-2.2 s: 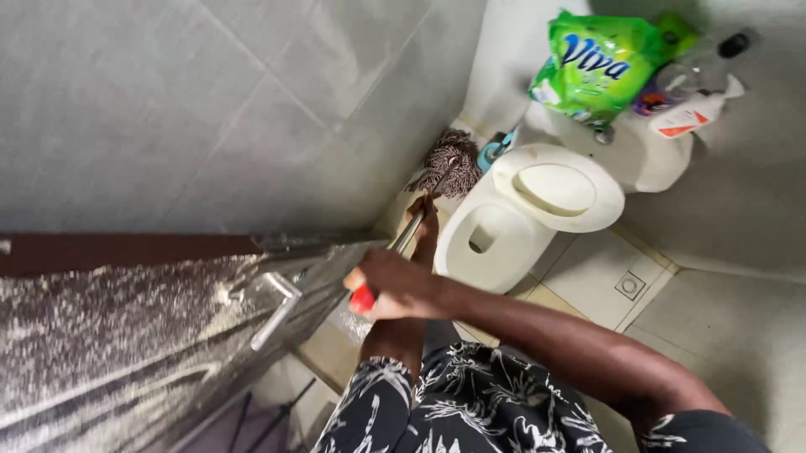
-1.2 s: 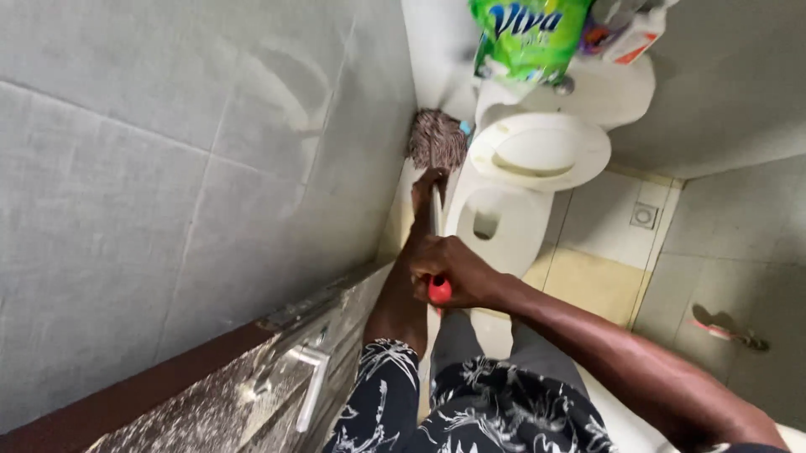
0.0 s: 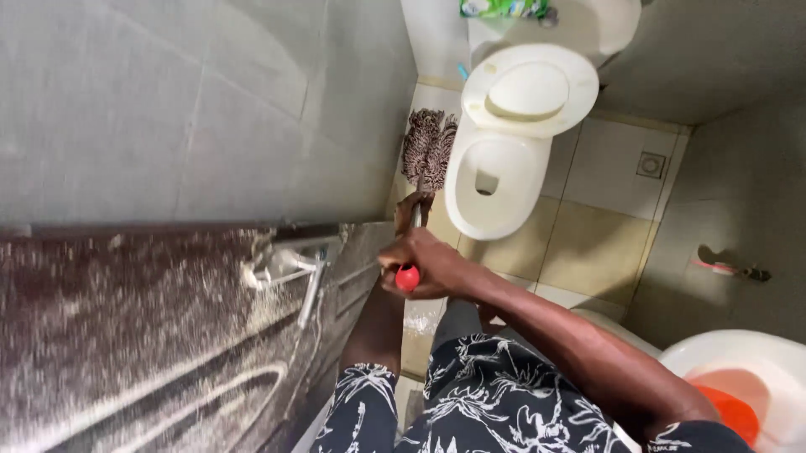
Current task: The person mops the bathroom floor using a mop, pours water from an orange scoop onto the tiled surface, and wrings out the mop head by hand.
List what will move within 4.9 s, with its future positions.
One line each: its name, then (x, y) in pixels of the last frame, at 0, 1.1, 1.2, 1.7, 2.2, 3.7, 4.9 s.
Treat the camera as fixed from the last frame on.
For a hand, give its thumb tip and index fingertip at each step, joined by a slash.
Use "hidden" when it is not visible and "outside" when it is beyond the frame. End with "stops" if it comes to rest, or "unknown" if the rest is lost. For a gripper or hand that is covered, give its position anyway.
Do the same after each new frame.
string mop with red-tipped metal handle: (418, 211) (409, 242) (407, 266) (454, 319) (563, 284) (697, 248) (670, 324)
left hand: (422, 199)/(423, 201) (415, 229)/(415, 228) (411, 248)/(410, 247) (461, 297)/(460, 298) (579, 257)/(571, 249) (692, 248)/(675, 239) (670, 312)/(664, 316)
right hand: (387, 282)/(402, 275) (367, 314)/(376, 305) (357, 344)/(360, 329) (391, 374)/(399, 366) (528, 343)/(541, 349) (710, 264)/(719, 282) (673, 333)/(669, 340)

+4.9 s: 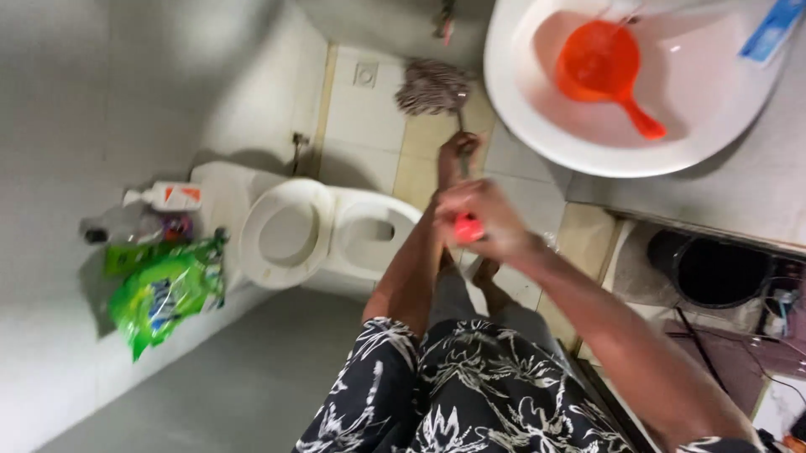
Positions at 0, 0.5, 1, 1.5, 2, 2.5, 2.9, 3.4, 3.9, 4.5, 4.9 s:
string mop with red-tipped metal handle: (463, 164) (420, 168) (397, 189) (471, 191) (559, 242) (640, 251) (617, 260) (474, 242) (408, 166) (547, 135) (539, 159)
orange plastic scoop: (601, 65) (601, 65) (601, 65) (601, 65) (601, 65) (601, 65) (601, 65) (601, 65) (595, 64) (656, 138) (623, 246)
left hand: (469, 126)/(474, 128) (438, 155)/(439, 153) (399, 169)/(396, 183) (490, 174)/(485, 184) (562, 228)/(549, 228) (649, 224)/(634, 216) (621, 248)/(588, 239) (501, 237)/(480, 241) (423, 149)/(430, 166) (561, 145)/(558, 151) (548, 174)/(541, 178)
right hand: (440, 231)/(452, 222) (430, 191)/(451, 193) (414, 193)/(437, 196) (478, 228)/(507, 234) (509, 278)/(536, 293) (631, 316)/(652, 325) (591, 338)/(601, 320) (602, 117)/(638, 91) (590, 110)/(612, 99) (641, 204)/(670, 180) (620, 287)/(635, 276)

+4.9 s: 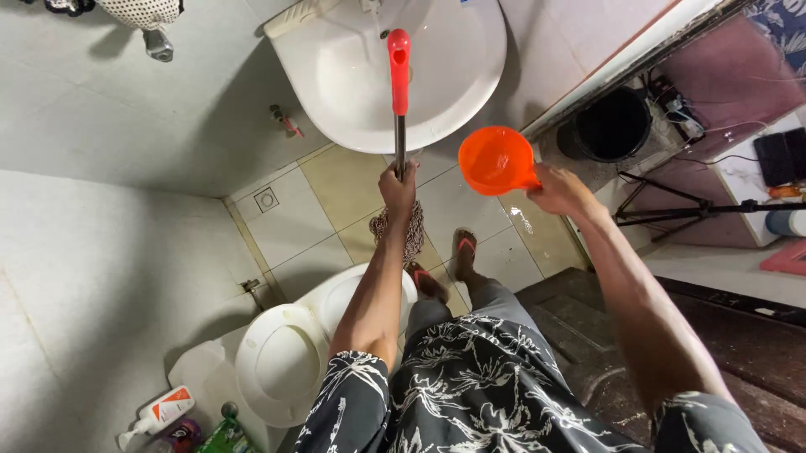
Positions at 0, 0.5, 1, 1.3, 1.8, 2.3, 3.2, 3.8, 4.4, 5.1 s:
string mop with red-tipped metal handle: (401, 154) (448, 151) (485, 128) (487, 123) (485, 112) (484, 111) (453, 132) (546, 118) (623, 101) (583, 154)
orange plastic scoop: (497, 161) (486, 154) (502, 175) (510, 202) (503, 160) (511, 201) (459, 240) (512, 241) (521, 237) (460, 180)
left hand: (414, 158)/(414, 164) (456, 158)/(448, 171) (490, 136)/(482, 145) (493, 132)/(484, 143) (491, 126)/(483, 126) (492, 123)/(481, 134) (466, 139)/(460, 142) (558, 121)/(530, 142) (667, 90)/(620, 111) (602, 164)/(598, 166)
right hand: (526, 189)/(529, 173) (502, 175)/(499, 175) (523, 205)/(521, 195) (525, 224)/(524, 227) (529, 178)/(523, 184) (533, 210)/(534, 220) (477, 234)/(482, 242) (529, 247)/(533, 260) (546, 243)/(553, 253) (477, 201)/(484, 193)

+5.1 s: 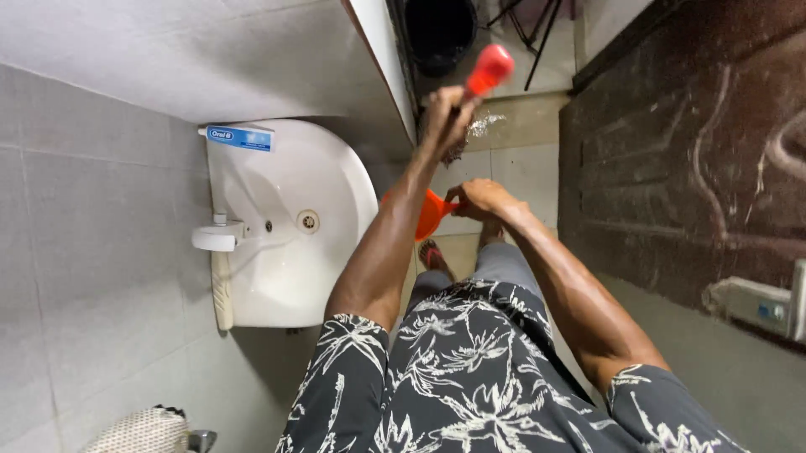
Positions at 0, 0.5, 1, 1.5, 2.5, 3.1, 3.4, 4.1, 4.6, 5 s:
string mop with red-tipped metal handle: (461, 107) (458, 95) (401, 124) (430, 127) (494, 186) (474, 224) (495, 253) (491, 254) (420, 197) (400, 109)
orange plastic scoop: (428, 211) (320, 199) (302, 220) stops
left hand: (480, 95)/(480, 97) (475, 88)/(469, 88) (414, 108)/(410, 110) (451, 122)/(451, 130) (520, 200)/(507, 193) (501, 232)/(485, 234) (520, 267)/(502, 264) (522, 278)/(515, 266) (409, 203)/(409, 184) (387, 108)/(380, 80)
right hand: (456, 209)/(451, 196) (405, 194)/(404, 174) (433, 148)/(459, 112) (421, 130)/(431, 122) (481, 167)/(492, 177) (477, 208)/(484, 218) (494, 248)/(501, 250) (490, 239)/(482, 221) (410, 198)/(404, 175) (395, 93)/(403, 99)

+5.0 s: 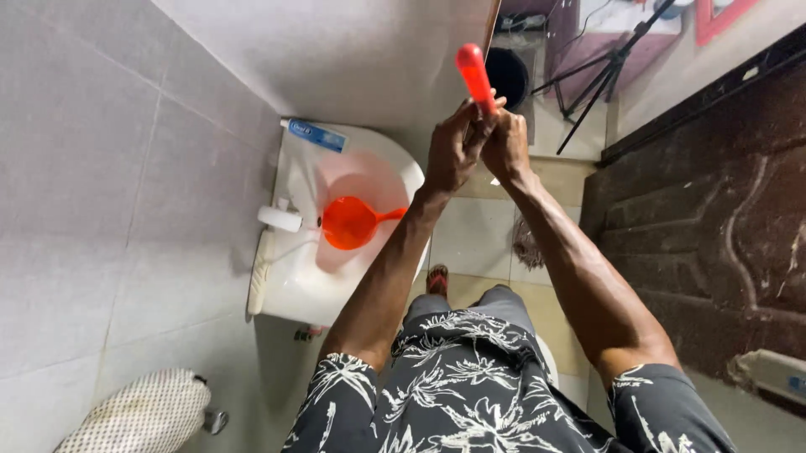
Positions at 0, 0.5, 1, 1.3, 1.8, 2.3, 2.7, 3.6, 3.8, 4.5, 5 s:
string mop with red-tipped metal handle: (491, 128) (517, 115) (508, 104) stops
orange plastic scoop: (350, 223) (350, 223) (350, 223) (350, 223) (350, 223) (351, 216) (343, 220) (417, 347) (424, 355) (432, 354) (409, 358)
left hand: (497, 119)/(493, 96) (515, 109)/(490, 89) (445, 199)/(427, 194) (394, 268)/(387, 253) (332, 307)/(330, 273) (334, 330)/(331, 295) (367, 352)/(352, 317) outside/(421, 426) outside/(423, 427) outside/(422, 429) outside/(402, 442)
right hand: (481, 117)/(485, 125) (493, 73)/(501, 59) (482, 85)/(501, 20) (510, 95)/(517, 62) (362, 206)/(360, 211) (384, 224)/(349, 184) (384, 214)/(361, 200) (437, 317)/(413, 320) (444, 327)/(419, 327) (451, 327)/(427, 329) (409, 345)/(401, 343)

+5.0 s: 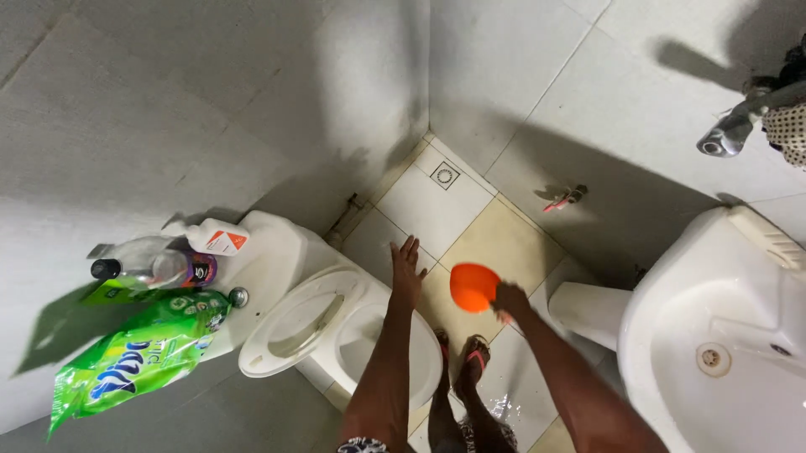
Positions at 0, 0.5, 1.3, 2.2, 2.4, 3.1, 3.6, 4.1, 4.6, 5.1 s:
orange plastic scoop: (475, 287) (464, 191) (476, 249) (570, 256) (626, 276) outside (797, 422) (736, 365) outside outside
left hand: (392, 247)/(412, 237) (399, 192)/(416, 179) (369, 238)/(391, 223) (435, 230)/(469, 211) (503, 234)/(538, 219) (730, 372)/(748, 354) (727, 346)/(736, 337) (737, 273)/(733, 295) (778, 282)/(764, 311) outside/(801, 325)
right hand: (491, 299)/(495, 288) (492, 203)/(491, 195) (496, 244)/(498, 237) (595, 318)/(602, 303) (642, 340)/(653, 326) outside outside (701, 423)/(720, 420) outside outside

